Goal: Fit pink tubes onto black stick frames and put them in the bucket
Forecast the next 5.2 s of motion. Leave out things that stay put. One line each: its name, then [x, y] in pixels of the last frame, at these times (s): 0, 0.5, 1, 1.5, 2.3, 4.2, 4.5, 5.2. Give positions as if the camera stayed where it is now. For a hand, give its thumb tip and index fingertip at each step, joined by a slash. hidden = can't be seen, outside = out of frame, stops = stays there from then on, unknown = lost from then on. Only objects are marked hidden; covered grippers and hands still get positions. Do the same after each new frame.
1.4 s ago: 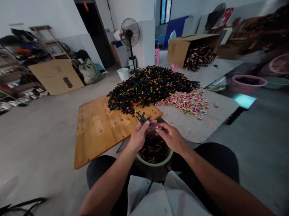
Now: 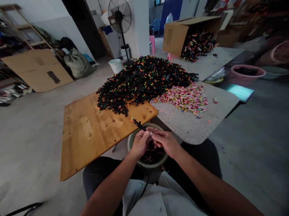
black stick frame: [140, 127] [145, 143] hidden hidden hidden hidden hidden hidden
black stick frame: hidden hidden [124, 110] [124, 119] [142, 119] hidden hidden hidden
pink tube: hidden hidden hidden [167, 113] [152, 130] hidden hidden hidden
black stick frame: hidden hidden hidden hidden hidden [120, 115] [118, 118] [143, 133]
pink tube: hidden hidden hidden hidden hidden [195, 114] [184, 113] [151, 131]
left hand: [149, 132]/[152, 131] [151, 148]/[145, 154] [126, 110]/[123, 110] [126, 113]/[125, 116] [142, 116]/[142, 117] [122, 117]/[121, 116] [121, 120]/[120, 117] [149, 136]/[151, 126]
right hand: [152, 135]/[152, 140] [157, 139]/[156, 139] [182, 107]/[183, 104] [166, 116]/[165, 117] [150, 133]/[147, 134] [193, 117]/[193, 118] [184, 116]/[184, 116] [152, 132]/[152, 131]

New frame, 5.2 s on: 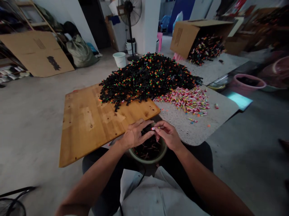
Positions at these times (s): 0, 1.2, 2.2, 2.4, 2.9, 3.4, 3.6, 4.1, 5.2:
pink tube: [154, 128] [153, 134] hidden hidden hidden hidden hidden hidden hidden
black stick frame: hidden hidden hidden [117, 115] [137, 119] [138, 119] [139, 119] [139, 120] hidden
pink tube: hidden hidden [180, 113] [167, 120] [149, 125] [152, 125] [153, 125] [152, 127] [152, 132]
left hand: [152, 133]/[154, 123] [146, 129]/[148, 122] unknown
right hand: [156, 129]/[155, 128] [154, 132]/[153, 133] [178, 114]/[180, 113] [167, 122]/[166, 122] [150, 127]/[150, 127] [153, 127]/[152, 126] [154, 127]/[153, 126] [153, 129]/[153, 129] [153, 133]/[151, 131]

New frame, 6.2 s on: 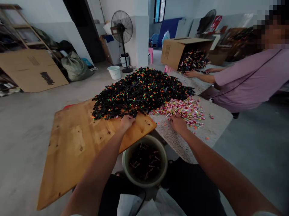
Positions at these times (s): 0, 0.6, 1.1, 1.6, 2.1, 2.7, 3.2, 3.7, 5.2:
black stick frame: [132, 116] [137, 130] [136, 136] [136, 138] [136, 138] [138, 143] hidden hidden hidden
pink tube: [171, 119] [161, 129] [146, 145] [149, 146] [149, 146] [150, 145] hidden hidden hidden
black stick frame: hidden hidden hidden hidden hidden hidden hidden [119, 118] [142, 125]
pink tube: hidden hidden hidden hidden hidden hidden hidden [184, 126] [157, 136]
left hand: [135, 120]/[134, 120] [137, 136]/[142, 135] [143, 141]/[145, 140] [144, 141]/[146, 140] [146, 142]/[146, 142] [147, 146]/[150, 150] [129, 129]/[129, 131] [123, 119]/[123, 121] [147, 128]/[145, 125]

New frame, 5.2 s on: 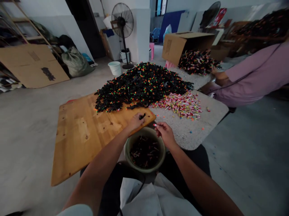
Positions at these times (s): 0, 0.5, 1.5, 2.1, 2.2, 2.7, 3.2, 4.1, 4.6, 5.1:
black stick frame: [142, 116] [143, 132] [144, 136] [143, 141] [142, 145] hidden hidden hidden hidden hidden
pink tube: [156, 125] [150, 128] [152, 131] [151, 139] [151, 145] hidden hidden hidden hidden hidden
black stick frame: hidden hidden hidden hidden hidden hidden hidden [137, 124] [139, 127] [143, 128]
pink tube: hidden hidden hidden hidden hidden hidden hidden [156, 115] [150, 120] [149, 126]
left hand: [147, 119]/[145, 117] [150, 133]/[151, 135] [150, 139]/[151, 138] [150, 143]/[149, 145] [150, 147]/[149, 147] [134, 111]/[135, 109] unknown
right hand: [156, 125]/[157, 125] [153, 128]/[152, 128] [153, 131]/[152, 131] [154, 139]/[152, 139] [154, 143]/[151, 144] [160, 113]/[158, 112] [155, 110]/[153, 108] [159, 118]/[155, 116] [151, 121]/[149, 120] [151, 127]/[148, 126]

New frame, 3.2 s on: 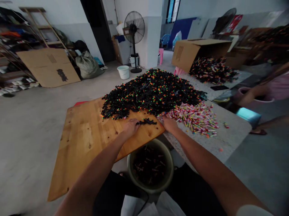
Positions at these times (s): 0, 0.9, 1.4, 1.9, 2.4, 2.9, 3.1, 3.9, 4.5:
black stick frame: hidden [144, 137] [149, 144] [152, 147] [153, 148] [153, 151] [152, 153] [159, 152] [159, 157]
pink tube: hidden [165, 126] [160, 136] [160, 145] [160, 146] [161, 149] [158, 150] [166, 151] [167, 155]
right hand: [164, 121]/[162, 118] [168, 131]/[164, 128] [162, 138]/[159, 135] [162, 147]/[159, 144] [162, 147]/[158, 145] [162, 149]/[160, 147] [160, 150]/[159, 148] [170, 152]/[167, 148] [169, 155]/[167, 153]

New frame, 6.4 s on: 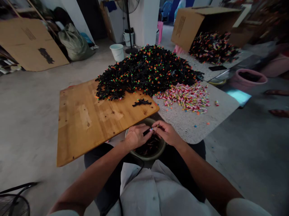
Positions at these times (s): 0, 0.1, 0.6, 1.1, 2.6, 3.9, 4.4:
black stick frame: [145, 103] [145, 103] [145, 103] [142, 102] [145, 119] [145, 119] [146, 122]
pink tube: hidden hidden hidden [166, 103] [153, 117] [153, 117] [153, 121]
left hand: [152, 131]/[151, 133] [152, 132]/[151, 134] [142, 105]/[144, 100] [141, 104]/[142, 101] [150, 123]/[149, 113] [150, 123]/[149, 114] [151, 124]/[152, 118]
right hand: [153, 128]/[152, 128] [153, 129]/[152, 129] [166, 115]/[164, 115] [167, 104]/[168, 104] [157, 116]/[153, 117] [157, 116]/[153, 119] [154, 120]/[152, 123]

